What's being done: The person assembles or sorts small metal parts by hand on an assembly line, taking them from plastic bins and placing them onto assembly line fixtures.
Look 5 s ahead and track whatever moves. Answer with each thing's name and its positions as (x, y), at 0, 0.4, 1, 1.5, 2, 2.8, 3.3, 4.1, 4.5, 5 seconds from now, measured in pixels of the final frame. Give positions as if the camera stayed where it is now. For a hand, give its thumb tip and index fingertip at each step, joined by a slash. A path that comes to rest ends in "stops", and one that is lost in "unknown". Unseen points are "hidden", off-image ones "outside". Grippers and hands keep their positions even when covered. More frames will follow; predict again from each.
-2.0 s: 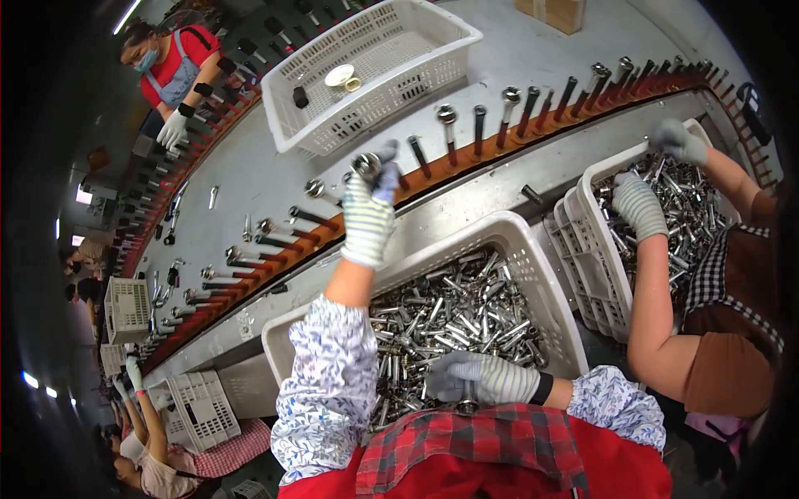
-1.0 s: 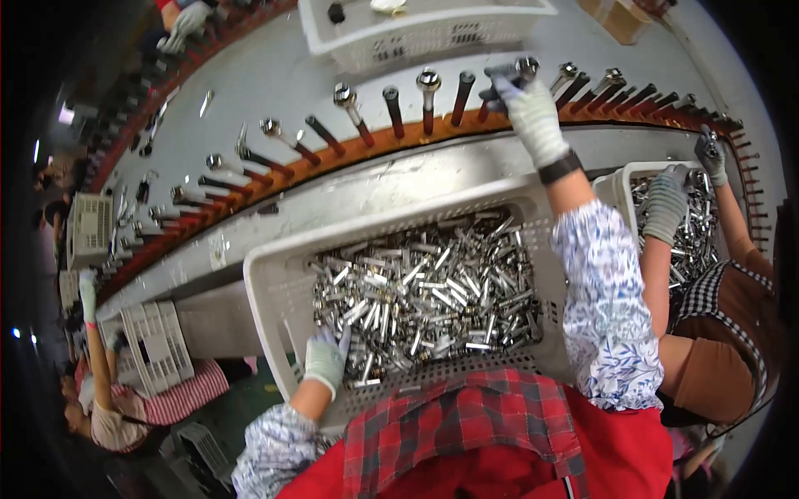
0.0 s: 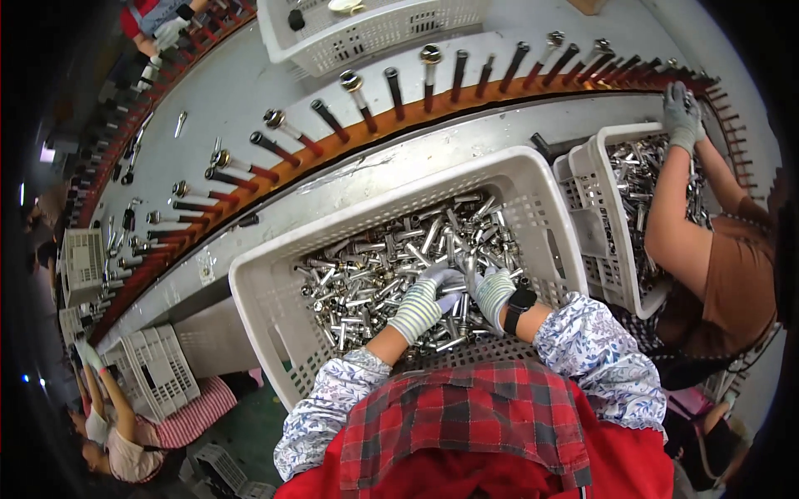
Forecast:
chrome tube with flanged head: hidden hidden hidden (224, 159) (187, 185) (199, 185) (199, 185) hidden hidden hidden
chrome tube with flanged head: hidden hidden hidden (539, 131) (387, 66) (309, 114) (309, 114) (309, 114) hidden hidden
chrome tube with flanged head: hidden hidden hidden hidden hidden hidden hidden (257, 319) (172, 183) (105, 279)
handful of chrome tubes: hidden hidden hidden hidden hidden hidden hidden (448, 259) (440, 294) (392, 291)
left hand: (459, 299)/(460, 280) (439, 276)/(436, 254) (415, 359)/(420, 349) (255, 146)/(245, 131) (209, 184)/(202, 180) (411, 294)/(412, 287) (364, 314)/(364, 306) (328, 240)/(330, 226) (209, 166)/(212, 158) (331, 272)/(319, 234)
right hand: (484, 298)/(473, 279) (481, 300)/(476, 289) (489, 294)/(483, 285) (516, 115)/(499, 99) (372, 89)/(380, 82) (436, 284)/(440, 230) (451, 252)/(448, 244) (445, 267)/(427, 256) (443, 285)/(420, 275) (379, 301)/(372, 281)

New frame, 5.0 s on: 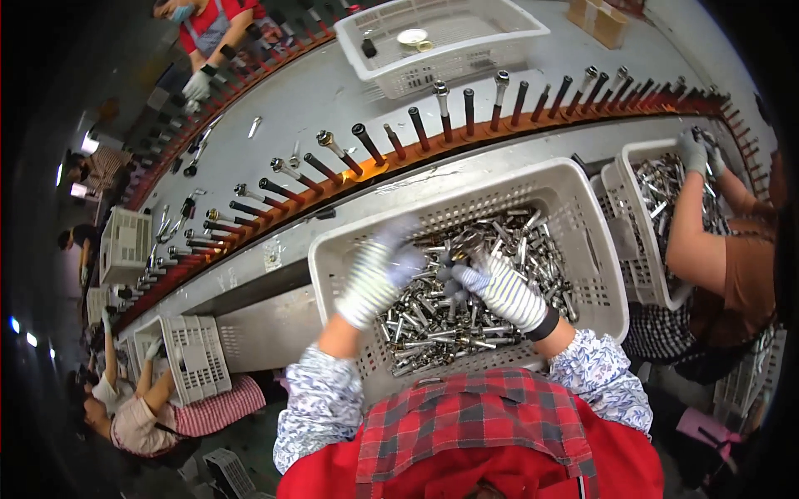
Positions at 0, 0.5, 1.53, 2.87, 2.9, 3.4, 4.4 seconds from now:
chrome tube with flanged head: hidden (293, 149) (252, 187) hidden hidden hidden hidden
handful of chrome tubes: (464, 268) (488, 237) hidden hidden hidden hidden hidden
left hand: (411, 252)/(402, 221) (307, 152)/(302, 147) (448, 286)/(457, 272) (393, 251)/(390, 227) (416, 262)/(417, 242) (454, 266)/(449, 245) (418, 235)/(408, 200)
right hand: (458, 271)/(445, 264) (470, 245)/(456, 247) (469, 250)/(436, 243) (486, 298)/(480, 270) (491, 311)/(483, 278) (512, 322)/(487, 304) (506, 265)/(485, 227)

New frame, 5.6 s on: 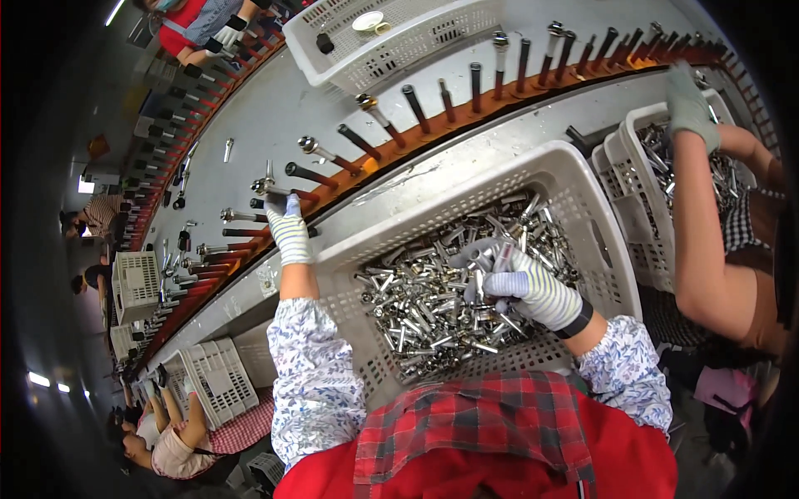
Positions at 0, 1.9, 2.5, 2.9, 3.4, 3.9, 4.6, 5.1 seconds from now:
handful of chrome tubes: (492, 266) (489, 294) (511, 261) (484, 311) (492, 272) (488, 338) hidden hidden
chrome tube with flanged head: hidden (316, 178) (280, 177) (280, 177) hidden hidden hidden hidden
chrome tube with flanged head: hidden hidden hidden hidden (305, 159) (240, 220) (240, 220) hidden
chrome tube with flanged head: hidden hidden hidden hidden hidden hidden (315, 142) (228, 229)
chrome tube with flanged head: hidden hidden hidden hidden hidden hidden (508, 260) (519, 92)
left hand: (292, 194)/(273, 186) (341, 177)/(338, 166) (345, 214)/(319, 184) (471, 304)/(478, 289) (325, 160)/(319, 148) (460, 307)/(480, 277) (339, 140)/(342, 136) (440, 319)/(439, 288)
right hand: (488, 282)/(467, 258) (490, 308)/(462, 276) (531, 225)/(510, 220) (487, 278)/(464, 277) (498, 250)/(479, 262) (472, 311)/(449, 325) (525, 264)/(508, 252) (485, 93)/(471, 88)

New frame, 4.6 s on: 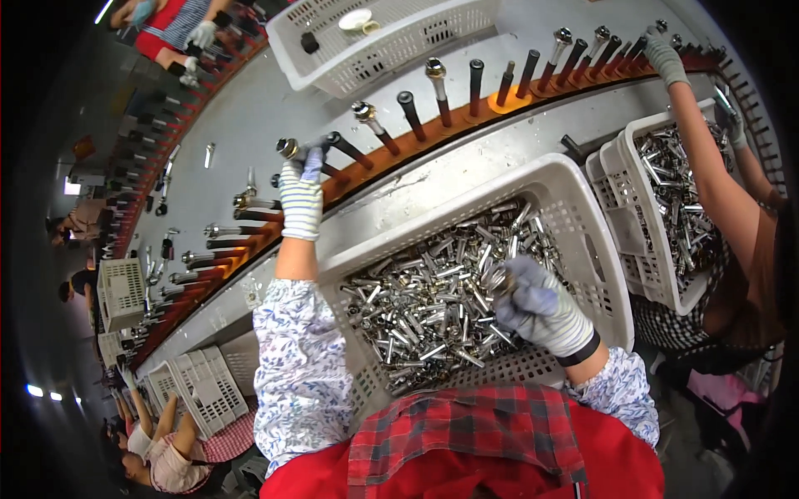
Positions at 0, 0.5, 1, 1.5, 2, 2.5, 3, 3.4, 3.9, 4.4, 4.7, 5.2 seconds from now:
chrome tube with flanged head: (292, 151) (204, 250) (204, 250) hidden hidden hidden hidden hidden hidden hidden hidden hidden
chrome tube with flanged head: (501, 281) (519, 100) (362, 108) (302, 148) (302, 148) (302, 148) hidden hidden hidden hidden hidden hidden
chrome tube with flanged head: hidden hidden hidden hidden (355, 299) (262, 185) (210, 241) (210, 241) (210, 241) hidden hidden hidden
handful of chrome tubes: hidden hidden hidden hidden hidden (468, 274) (522, 251) (517, 255) (532, 243) (491, 252) (503, 254) hidden
chrome tube with flanged head: hidden hidden hidden hidden hidden hidden hidden (457, 338) (270, 169) (264, 204) stops
left hand: (318, 148)/(322, 143) (428, 332)/(426, 301) (442, 340)/(438, 337) (404, 306)/(397, 298) (384, 291)/(376, 274) (308, 150)/(305, 138) (282, 206)/(262, 196) (479, 276)/(485, 259) (290, 162)/(288, 158) (479, 284)/(468, 232) (509, 274)/(502, 231) (282, 162)/(265, 153)
right hand: (519, 286)/(500, 271) (480, 101)/(463, 93) (344, 128)/(354, 122) (484, 327)/(451, 300) (502, 333)/(468, 324) (479, 296)/(474, 291) (523, 239)/(517, 215) (508, 259)/(504, 237) (519, 247)/(510, 223) (480, 290)/(469, 276) (485, 299)/(477, 288) (484, 279)/(475, 265)

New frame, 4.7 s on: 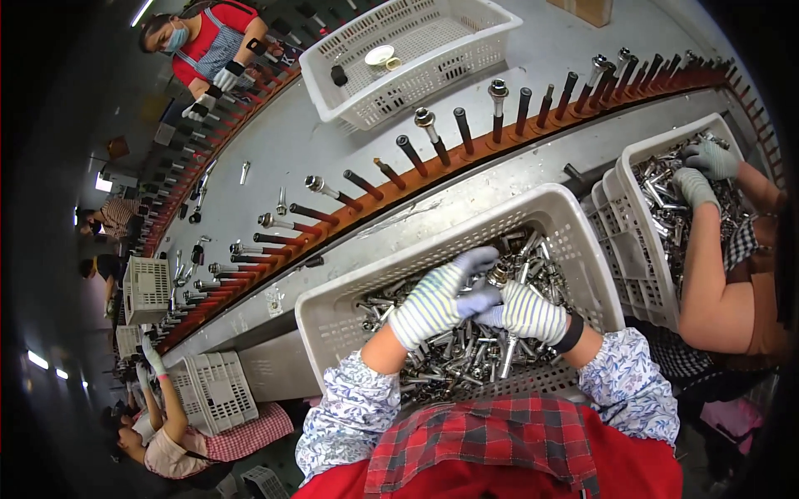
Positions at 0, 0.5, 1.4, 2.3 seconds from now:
chrome tube with flanged head: hidden (282, 195) (257, 234) hidden
chrome tube with flanged head: hidden hidden (514, 234) (477, 253)
left hand: (496, 294)/(494, 255) (303, 189)/(290, 180) (486, 322)/(486, 296) (483, 304)/(477, 279)
right hand: (479, 318)/(473, 309) (478, 300)/(471, 287) (494, 267)/(488, 241) (491, 255)/(481, 233)

